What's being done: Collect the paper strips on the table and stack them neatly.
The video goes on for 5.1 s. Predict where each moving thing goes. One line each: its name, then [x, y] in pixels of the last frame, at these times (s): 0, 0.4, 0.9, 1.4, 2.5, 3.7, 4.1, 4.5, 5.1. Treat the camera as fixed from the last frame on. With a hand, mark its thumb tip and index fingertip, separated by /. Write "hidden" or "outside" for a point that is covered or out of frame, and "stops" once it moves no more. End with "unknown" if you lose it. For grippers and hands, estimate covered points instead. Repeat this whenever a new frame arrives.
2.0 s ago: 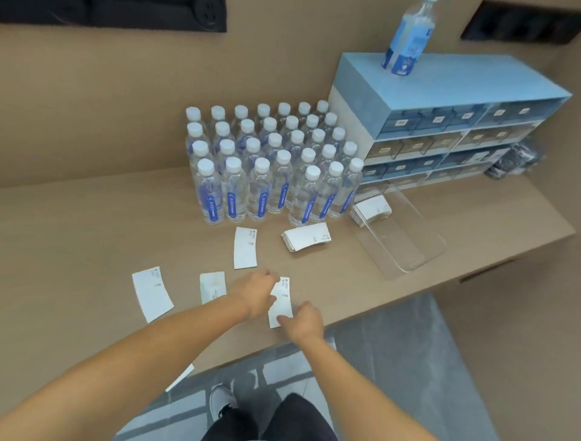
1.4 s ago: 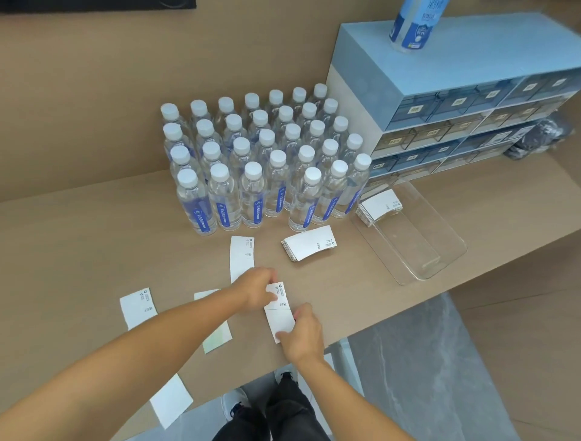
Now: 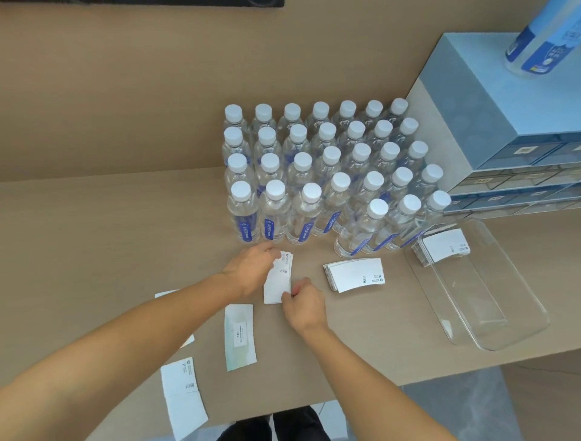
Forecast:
greenish-white paper strip: [240, 336] [234, 342] [229, 342] [268, 288] [263, 281] [256, 285] hidden hidden hidden
white paper strip: [172, 314] [172, 314] [172, 314] [172, 314] [172, 314] [216, 299] [275, 286] [277, 281] [276, 280]
left hand: [271, 271]/[279, 267] [238, 323]/[240, 302] [227, 312]/[229, 308] [267, 258]/[282, 253] [251, 269]/[253, 270] [205, 283]/[212, 277] [274, 262]/[273, 255] [274, 258]/[270, 251] [267, 255]/[270, 251]
right hand: [288, 293]/[295, 293] [244, 348]/[262, 343] [239, 367]/[244, 358] [276, 305]/[278, 298] [272, 307]/[278, 302] [222, 323]/[226, 325] [278, 310]/[281, 315] [283, 301]/[284, 304] [281, 303]/[275, 312]

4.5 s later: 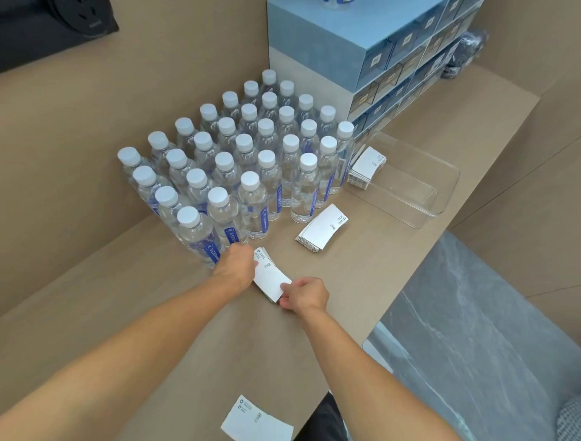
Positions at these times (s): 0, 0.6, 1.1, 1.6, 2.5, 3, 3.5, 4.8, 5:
white paper strip: [256, 423] [256, 423] [256, 423] [269, 421] [269, 271] [271, 275] hidden hidden hidden
thin stack of paper strips: [265, 276] [265, 276] [265, 276] [265, 276] [268, 276] [270, 276] [283, 283] [290, 302] [290, 299]
left hand: [253, 259]/[245, 257] [247, 260]/[246, 256] [240, 392]/[232, 380] [245, 428]/[240, 410] [246, 254]/[248, 254] [240, 261]/[247, 253] [267, 275]/[256, 268] [280, 317]/[274, 306] [281, 309]/[274, 301]
right hand: [286, 286]/[288, 287] [285, 289]/[286, 298] [286, 415]/[300, 434] outside [280, 293]/[277, 302] [278, 292]/[279, 301] [307, 289]/[309, 287] [302, 282]/[296, 279] [302, 277]/[294, 279]

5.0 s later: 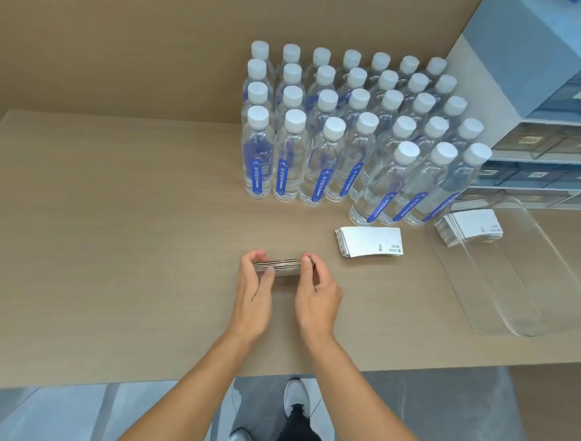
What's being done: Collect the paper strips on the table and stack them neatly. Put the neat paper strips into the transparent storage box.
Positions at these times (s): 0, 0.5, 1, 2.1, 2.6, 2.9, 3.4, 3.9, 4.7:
thin stack of paper strips: [281, 267] [282, 268] [317, 291] [382, 259] [383, 248] [394, 240] [382, 235] [373, 237] hidden
thick stack of paper strips: [369, 241] [369, 241] [369, 241] [369, 241] [369, 241] [371, 245] [373, 252] [364, 248] [365, 259]
left hand: [267, 268]/[267, 256] [256, 262]/[265, 262] [278, 258]/[280, 263] [371, 237]/[362, 234] [384, 260]/[379, 246] [392, 247]/[387, 234] [360, 234]/[353, 231] [358, 243]/[344, 241] [354, 276]/[350, 244]
right hand: [308, 259]/[300, 256] [307, 260]/[298, 254] [330, 286]/[334, 299] [405, 282]/[404, 281] [402, 256]/[397, 259] [412, 228]/[409, 226] [401, 229]/[398, 234] [399, 231]/[389, 231] [397, 273]/[397, 240]

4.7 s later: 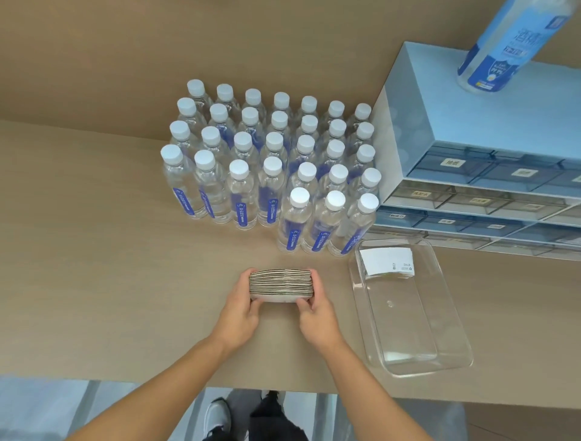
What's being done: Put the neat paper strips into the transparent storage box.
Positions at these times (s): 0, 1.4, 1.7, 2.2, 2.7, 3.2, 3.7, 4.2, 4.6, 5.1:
thick stack of paper strips: [281, 285] [259, 293] [262, 292] [260, 300] [259, 297] [260, 294] [271, 295] [375, 309] [418, 296] [405, 291]
left hand: [259, 300]/[261, 271] [228, 280]/[241, 283] [228, 275]/[240, 280] [247, 317]/[244, 285] [238, 314]/[239, 280] [239, 309]/[236, 274] [250, 305]/[256, 288] [363, 314]/[357, 310] [413, 303]/[406, 297] [391, 298]/[379, 289]
right hand: [299, 302]/[309, 270] [281, 285]/[275, 284] [262, 296]/[274, 279] [273, 317]/[275, 286] [272, 315]/[279, 284] [276, 311]/[293, 276] [294, 306]/[291, 287] [404, 316]/[401, 310] [445, 300]/[438, 299] [432, 297]/[424, 296]

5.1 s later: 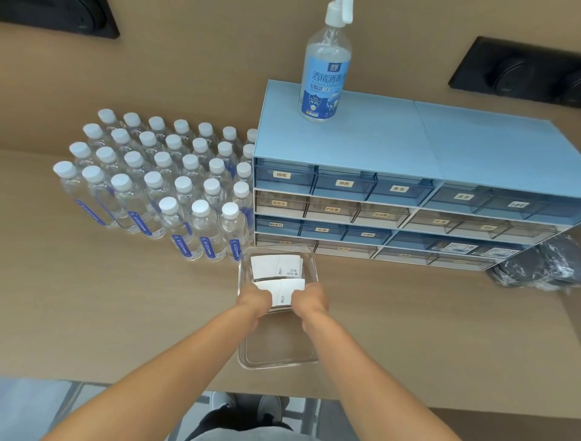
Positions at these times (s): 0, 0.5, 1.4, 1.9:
thick stack of paper strips: [280, 293] [276, 293] [277, 293] [266, 313]
left hand: [262, 299]/[260, 292] [265, 303]/[261, 300] [260, 302]/[253, 296] [240, 279]/[234, 278]
right hand: [299, 298]/[293, 297] [294, 293]/[292, 293] [298, 293]/[299, 296] [279, 285]/[286, 284]

